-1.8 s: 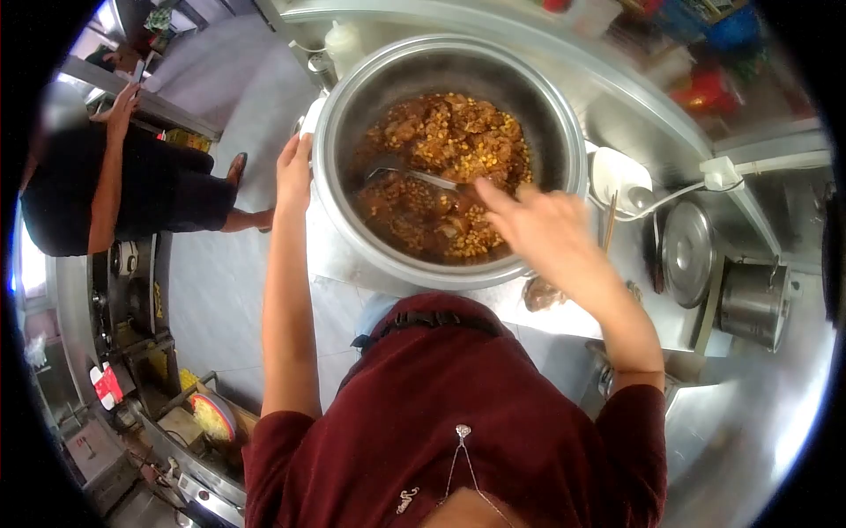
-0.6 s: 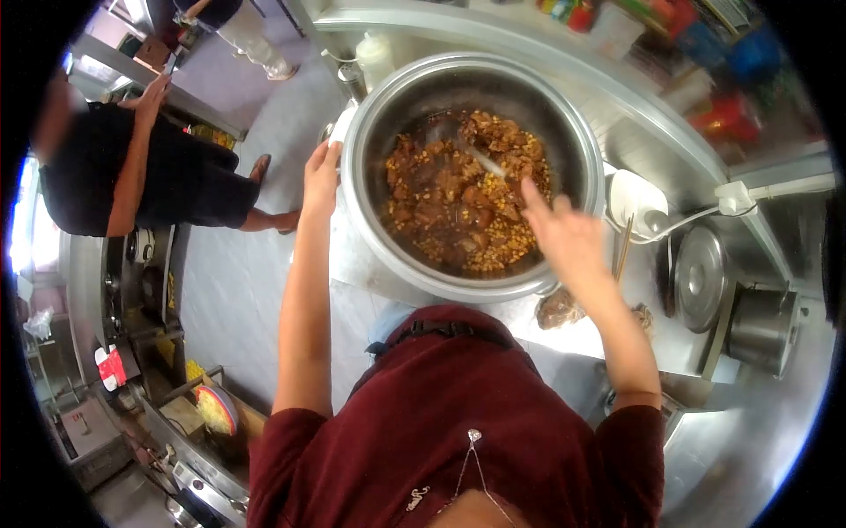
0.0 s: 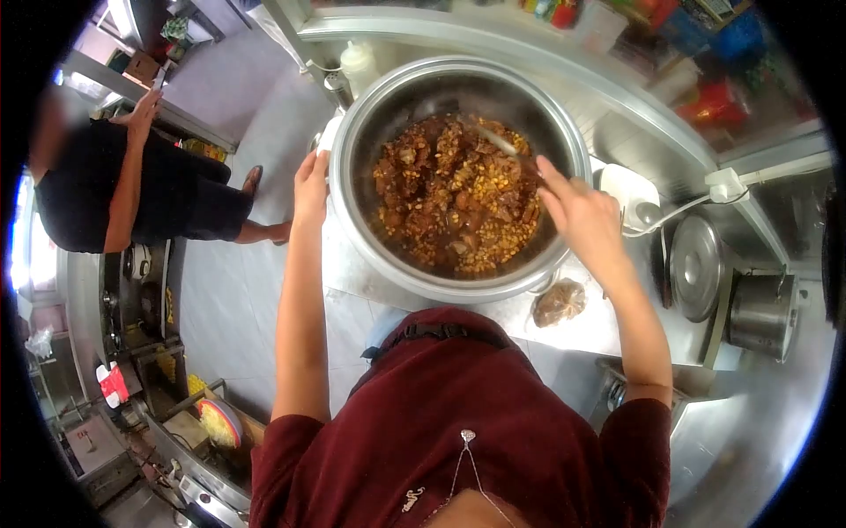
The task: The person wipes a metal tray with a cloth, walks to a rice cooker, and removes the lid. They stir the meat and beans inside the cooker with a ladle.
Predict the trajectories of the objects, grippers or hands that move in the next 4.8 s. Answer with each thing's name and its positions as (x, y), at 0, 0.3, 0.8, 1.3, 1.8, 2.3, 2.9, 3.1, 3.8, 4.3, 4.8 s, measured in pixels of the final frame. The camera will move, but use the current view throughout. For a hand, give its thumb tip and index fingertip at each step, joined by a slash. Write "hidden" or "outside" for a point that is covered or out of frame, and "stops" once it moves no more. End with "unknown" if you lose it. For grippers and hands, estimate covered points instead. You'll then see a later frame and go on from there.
metal ladle with brown handle: (500, 141) (469, 170) (478, 209) (476, 227) (504, 206) (478, 195) (470, 204) (456, 228) (569, 159) (557, 182) (540, 186)
right hand: (545, 197)/(540, 163) (538, 223)/(514, 186) (552, 251)/(520, 225) (545, 268)/(518, 239) (557, 268)/(554, 234) (540, 256)/(540, 216) (522, 256)/(522, 222) (503, 265)/(500, 237) (620, 231)/(623, 196) (607, 247)/(613, 214) (589, 263)/(586, 221)

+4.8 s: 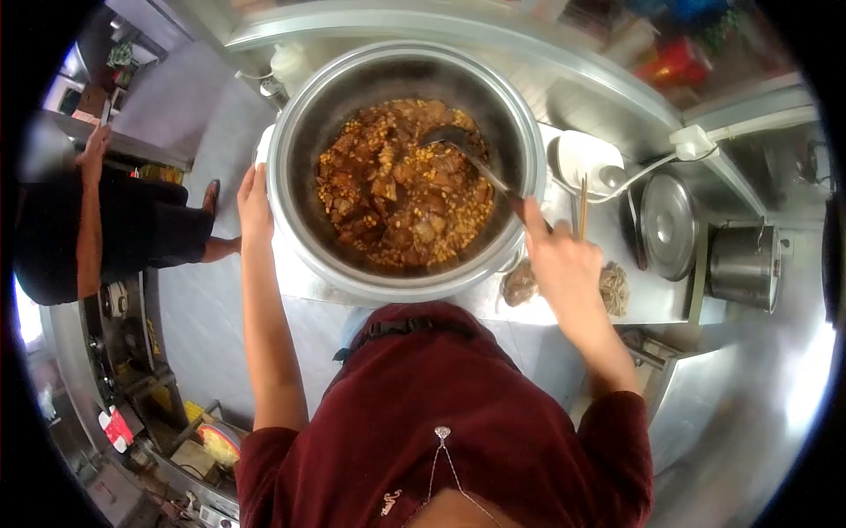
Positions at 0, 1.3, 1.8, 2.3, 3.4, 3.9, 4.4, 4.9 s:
metal ladle with brown handle: (484, 169) (506, 166) (497, 173) (491, 163) (412, 129) (445, 114) (461, 114) (440, 106)
left hand: (257, 167)/(264, 162) (258, 167)/(261, 164) (194, 156)/(172, 155) unknown
right hand: (548, 244)/(539, 201) (555, 217)/(558, 200) (558, 215)/(541, 193) (554, 202)/(534, 174) (443, 84)/(461, 97) (489, 80)/(492, 88) (510, 89)/(508, 98) (492, 79)/(488, 84)

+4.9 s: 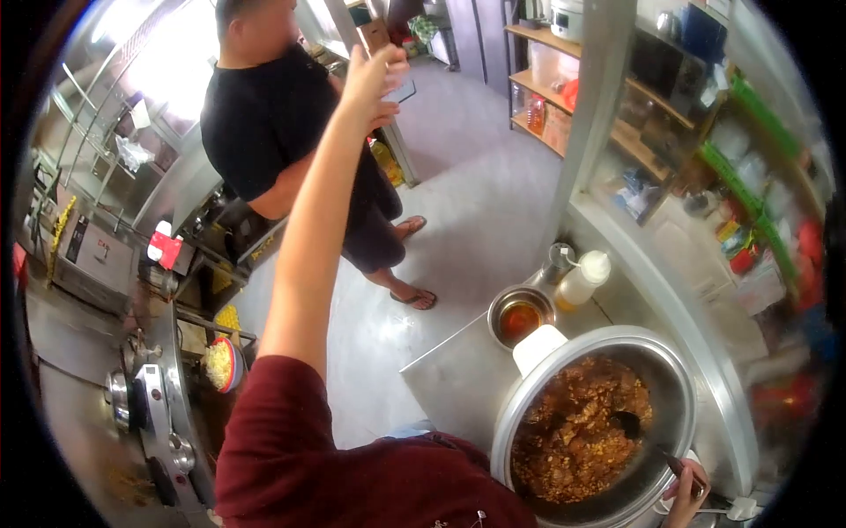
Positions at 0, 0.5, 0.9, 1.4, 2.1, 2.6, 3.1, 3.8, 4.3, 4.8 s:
metal ladle with brown handle: (656, 450) (657, 452) (657, 465) (651, 469) (653, 471) (654, 471) (655, 471) (653, 463) (650, 470) (647, 476)
left hand: (395, 51)/(381, 50) (483, 328)/(484, 316) (528, 360)/(526, 347) (530, 359)/(530, 346) (537, 367)/(527, 343) (534, 363)/(531, 345) (531, 362)/(531, 347) (359, 225)/(338, 218) (520, 356)/(523, 347) (525, 363)/(527, 346)
right hand: (690, 466)/(685, 460) (690, 471)/(684, 466) (683, 481)/(680, 476) (676, 491)/(672, 484) (681, 492)/(674, 487) (681, 492)/(675, 487) (682, 491)/(676, 486) (685, 489)/(679, 480) (678, 496)/(672, 490) (669, 505)/(667, 495)

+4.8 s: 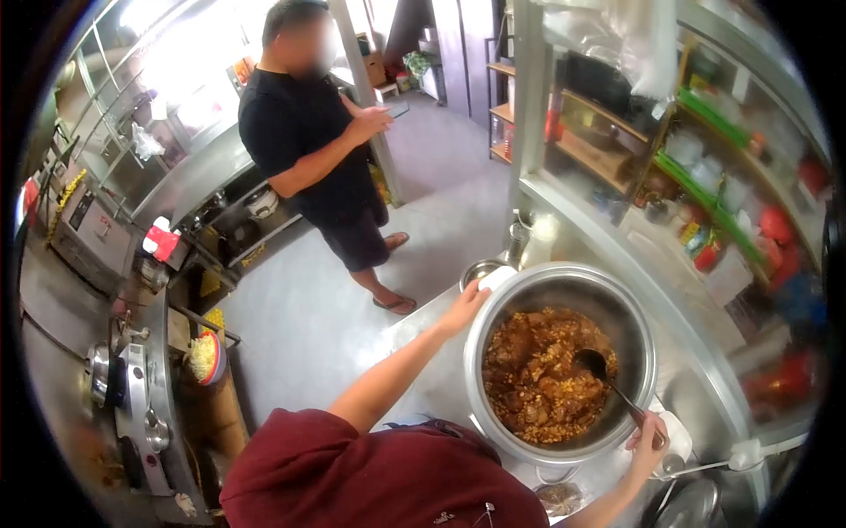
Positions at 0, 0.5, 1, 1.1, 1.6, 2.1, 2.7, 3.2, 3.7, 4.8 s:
metal ladle with brown handle: (619, 392) (620, 393) (619, 391) (619, 392) (627, 395) (636, 407) (573, 451) (589, 434) (616, 430) (608, 387)
right hand: (651, 418)/(646, 413) (653, 416)/(647, 413) (654, 416)/(647, 412) (653, 416)/(646, 412) (640, 433)/(645, 411) (651, 432)/(654, 433) (604, 500)/(601, 482) (619, 482)/(619, 463) (633, 472)/(638, 447) (628, 427)/(626, 399)

